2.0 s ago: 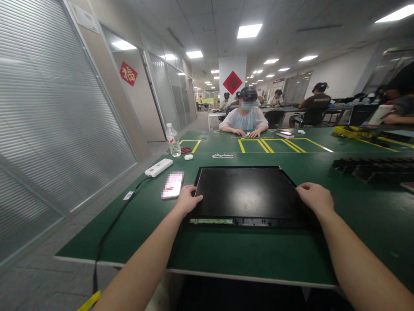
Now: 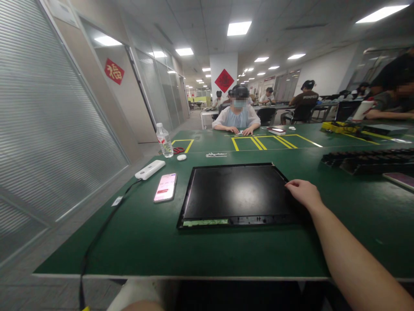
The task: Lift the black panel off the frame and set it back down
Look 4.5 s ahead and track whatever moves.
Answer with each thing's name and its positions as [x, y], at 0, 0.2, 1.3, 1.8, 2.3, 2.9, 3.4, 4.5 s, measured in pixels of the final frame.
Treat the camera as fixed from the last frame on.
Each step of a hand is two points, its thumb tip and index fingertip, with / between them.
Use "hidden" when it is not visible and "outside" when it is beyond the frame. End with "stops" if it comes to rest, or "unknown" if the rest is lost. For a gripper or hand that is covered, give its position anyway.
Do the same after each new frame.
black flat panel: [238, 190] [238, 190] [243, 188] [241, 186] [242, 185] [242, 185] [241, 185] [242, 177]

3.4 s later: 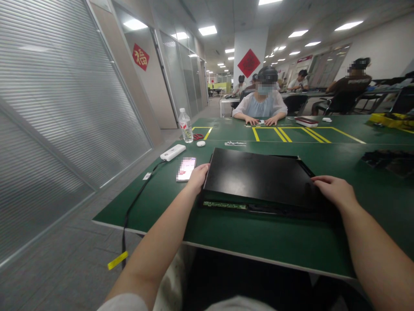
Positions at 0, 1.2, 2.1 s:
black flat panel: [259, 175] [262, 167] [277, 166]

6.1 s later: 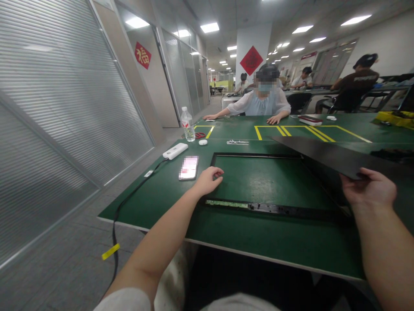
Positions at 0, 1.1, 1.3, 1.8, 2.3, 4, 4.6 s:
black flat panel: [330, 157] [260, 165] [255, 165] [250, 165] [257, 169] [263, 176] [263, 175]
left hand: [221, 179]/[223, 176] [200, 159]/[203, 156] [200, 159]/[204, 155] [203, 162]/[207, 154] [209, 168]/[210, 159] [220, 178]/[215, 168] [220, 176]/[218, 166]

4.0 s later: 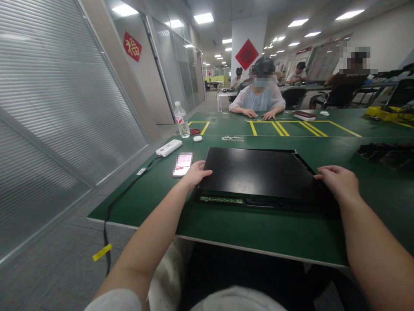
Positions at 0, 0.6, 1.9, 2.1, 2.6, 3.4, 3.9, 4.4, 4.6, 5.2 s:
left hand: [214, 174]/[210, 164] [214, 172]/[212, 162] [214, 171]/[211, 162] [214, 171]/[210, 162] [213, 171]/[211, 162] [214, 169]/[214, 161] [212, 166]/[213, 159] [213, 170]/[212, 169] [214, 172]/[211, 168] [215, 174]/[211, 168]

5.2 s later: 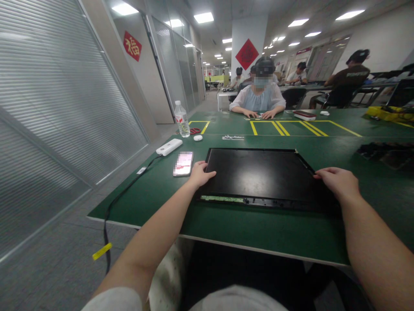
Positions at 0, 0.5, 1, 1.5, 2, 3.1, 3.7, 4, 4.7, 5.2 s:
left hand: [215, 173]/[211, 167] [216, 175]/[210, 169] [214, 176]/[210, 169] [213, 175]/[211, 166] [207, 170]/[205, 166] [204, 173]/[206, 171] [202, 173]/[208, 171] [206, 165]/[206, 160] [206, 161]/[203, 156] [211, 161]/[202, 155]
right hand: [318, 173]/[316, 176] [318, 173]/[316, 176] [318, 173]/[317, 176] [318, 174]/[316, 176] [318, 173]/[315, 176] [315, 177]/[315, 177] [311, 176]/[314, 175] [311, 176]/[315, 176] [316, 181]/[314, 175] [316, 182]/[314, 175]

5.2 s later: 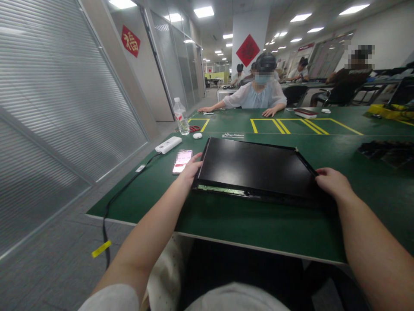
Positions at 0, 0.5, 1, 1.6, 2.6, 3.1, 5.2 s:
black flat panel: [257, 166] [257, 165] [256, 166] [256, 166] [254, 158] [256, 157] [335, 156]
left hand: [210, 159]/[201, 153] [212, 159]/[207, 157] [212, 160]/[209, 158] [210, 166]/[209, 159] [211, 161]/[211, 146] [199, 155]/[201, 143] [215, 174]/[213, 165]
right hand: [315, 180]/[313, 174] [315, 180]/[314, 173] [316, 180]/[313, 174] [315, 180]/[313, 173] [311, 170]/[310, 171] unknown

